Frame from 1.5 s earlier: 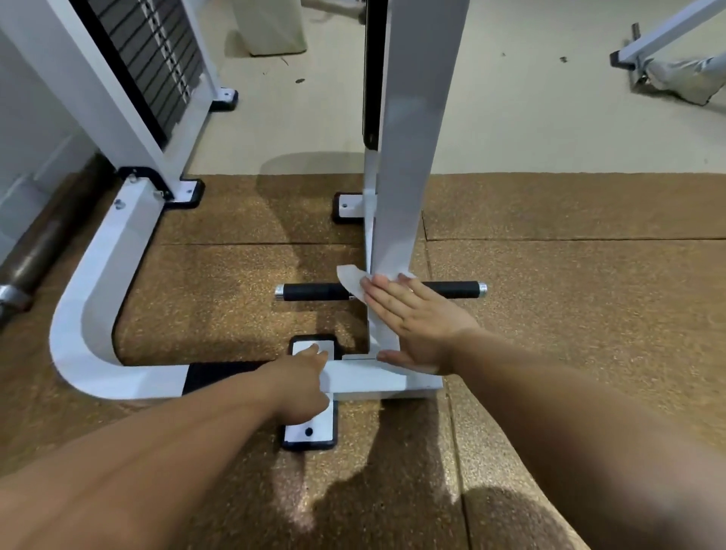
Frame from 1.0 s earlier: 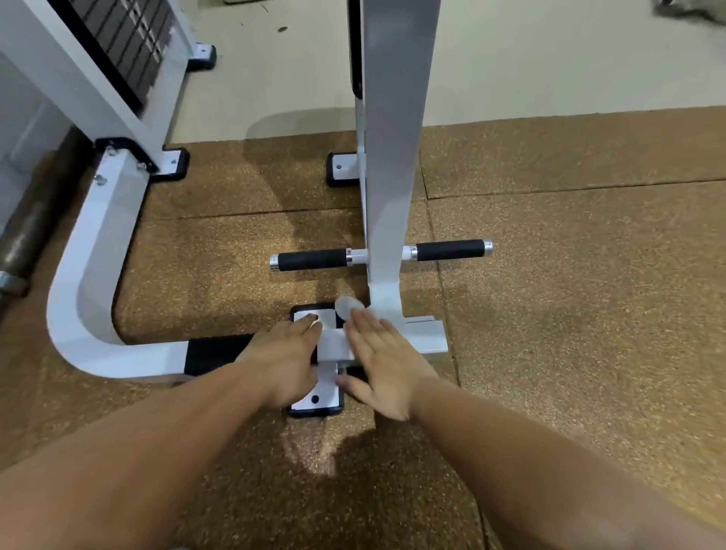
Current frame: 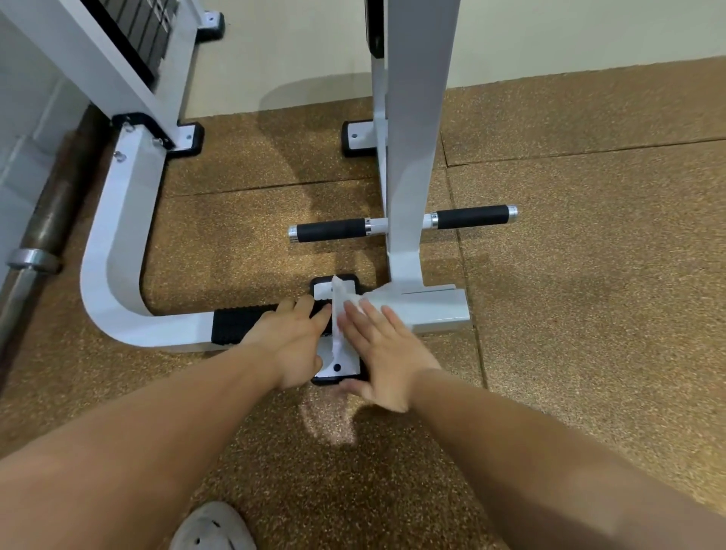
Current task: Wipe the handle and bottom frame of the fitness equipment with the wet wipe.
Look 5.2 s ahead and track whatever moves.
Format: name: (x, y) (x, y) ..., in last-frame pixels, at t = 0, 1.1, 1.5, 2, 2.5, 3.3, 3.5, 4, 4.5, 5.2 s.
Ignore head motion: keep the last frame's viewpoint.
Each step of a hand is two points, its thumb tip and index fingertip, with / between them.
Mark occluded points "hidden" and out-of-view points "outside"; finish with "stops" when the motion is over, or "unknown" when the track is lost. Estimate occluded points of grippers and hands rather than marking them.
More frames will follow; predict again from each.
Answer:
white wet wipe: (348, 312) (396, 274) (453, 285) (471, 200) (448, 200) (481, 198) (482, 199) (381, 286) (377, 298) (335, 224)
left hand: (318, 351)/(329, 298) (322, 350)/(326, 306) (388, 332)/(400, 276) (404, 325)/(408, 272) (397, 327)/(408, 272) (395, 333)/(408, 275) (395, 333)/(408, 274) (354, 326)/(363, 276) (397, 360)/(405, 293) (350, 274)/(328, 212)
right hand: (338, 380)/(343, 311) (352, 338)/(371, 271) (420, 334)/(424, 287) (428, 254)/(455, 206) (414, 260)/(446, 204) (442, 250)/(470, 197) (423, 254)/(459, 200) (391, 343)/(384, 290) (404, 345)/(414, 284) (377, 323)/(402, 268)

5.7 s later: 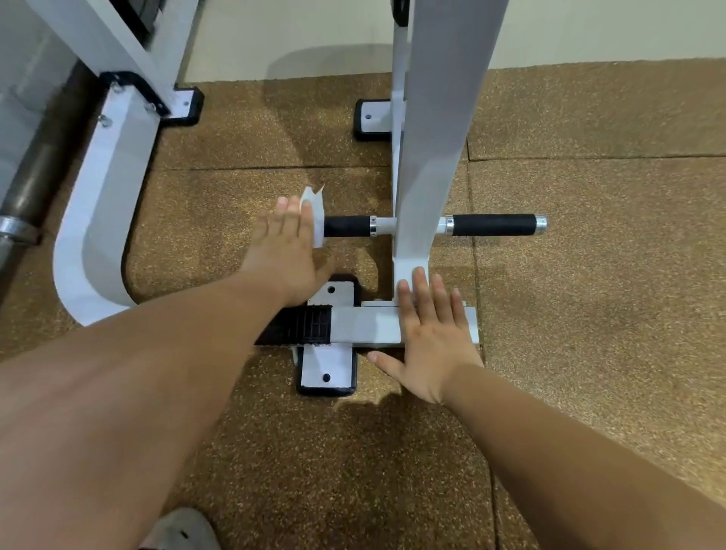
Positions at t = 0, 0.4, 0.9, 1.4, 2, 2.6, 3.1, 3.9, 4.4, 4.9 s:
white wet wipe: (309, 215) (337, 220) (352, 221) (372, 219) (278, 322) (279, 343) (278, 355) (254, 338) (245, 329) (273, 325)
left hand: (335, 259)/(304, 197) (357, 267)/(329, 202) (361, 267)/(348, 202) (353, 257)/(364, 200) (259, 362)/(285, 298) (271, 388)/(288, 323) (266, 347)/(276, 342) (209, 340)/(209, 318) (177, 335)/(176, 306) (168, 382)/(162, 311)
right hand: (371, 346)/(406, 277) (370, 351)/(406, 277) (370, 355)/(406, 277) (371, 355)/(405, 279) (352, 329)/(376, 282) (299, 309)/(306, 312) (276, 319)/(278, 321) (303, 316)/(299, 314) (251, 328)/(282, 283) (229, 383)/(256, 309)

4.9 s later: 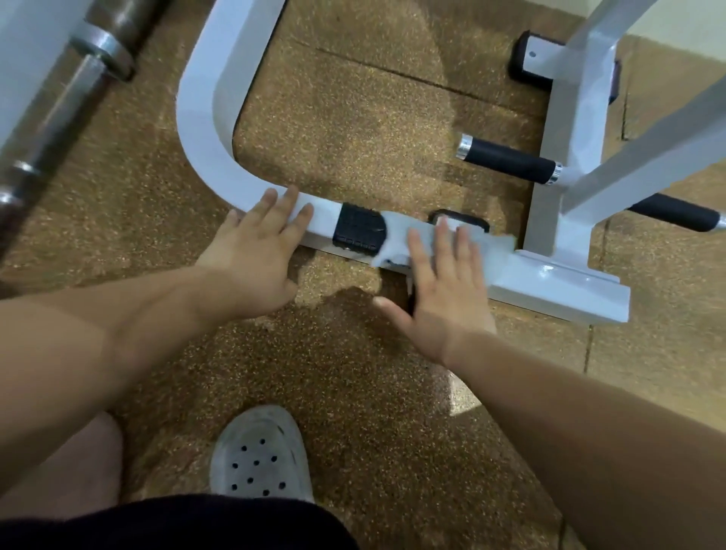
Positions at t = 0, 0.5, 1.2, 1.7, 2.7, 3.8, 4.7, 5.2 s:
white wet wipe: (440, 247) (370, 223) (434, 237) (334, 206) (274, 199) (306, 207) (295, 200) (220, 151)
left hand: (296, 276)/(307, 198) (267, 272)/(285, 196) (272, 274)/(287, 196) (276, 241)/(275, 171) (325, 245)/(326, 183) (326, 260)/(321, 190) (314, 263)/(311, 199) (272, 183)/(236, 129)
right hand: (376, 294)/(416, 226) (315, 289)/(346, 207) (366, 304)/(420, 229) (262, 291)/(264, 188) (305, 278)/(331, 171) (329, 280)/(354, 178) (332, 251)/(345, 217) (282, 176)/(298, 143)

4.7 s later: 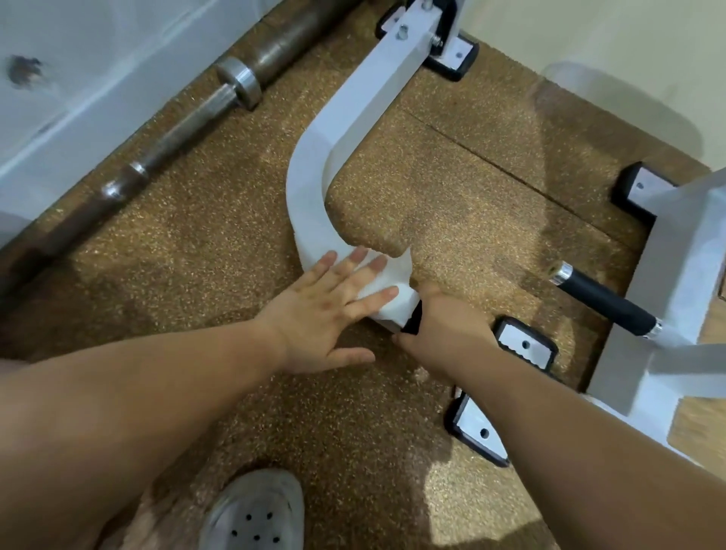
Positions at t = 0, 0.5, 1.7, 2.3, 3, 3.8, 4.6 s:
white wet wipe: (377, 279) (321, 214) (362, 84) (383, 68) (407, 50) (421, 25) (401, 36)
left hand: (377, 349)/(392, 281) (362, 261)/(341, 195) (406, 135)/(395, 77) (408, 125)/(391, 63) (415, 81)/(394, 29) (429, 85)/(433, 20) (428, 93)/(439, 29)
right hand: (394, 335)/(417, 304) (366, 245)/(388, 213) (378, 233)/(434, 161) (381, 233)/(433, 171) (385, 234)/(438, 173) stops

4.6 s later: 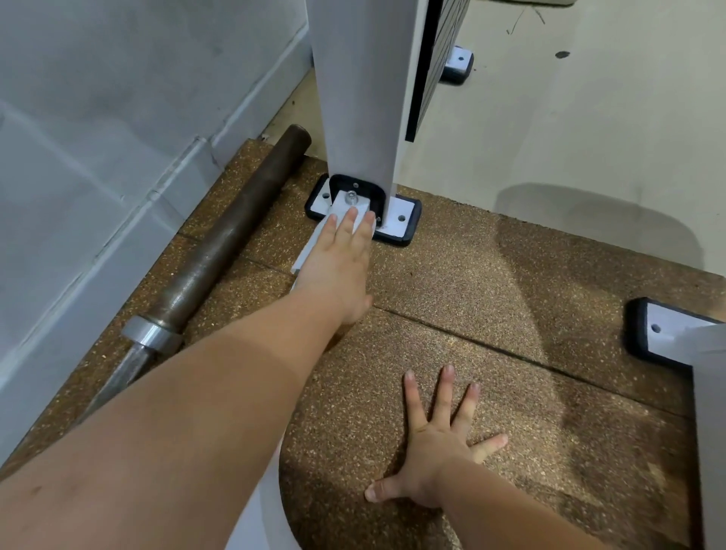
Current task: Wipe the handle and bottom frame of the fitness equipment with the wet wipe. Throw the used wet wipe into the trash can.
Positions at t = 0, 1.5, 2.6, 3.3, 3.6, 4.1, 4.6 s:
white wet wipe: (329, 236) outside hidden hidden hidden hidden hidden
left hand: (376, 286)/(370, 219) outside unknown
right hand: (367, 509)/(411, 376) (370, 512)/(397, 414) unknown

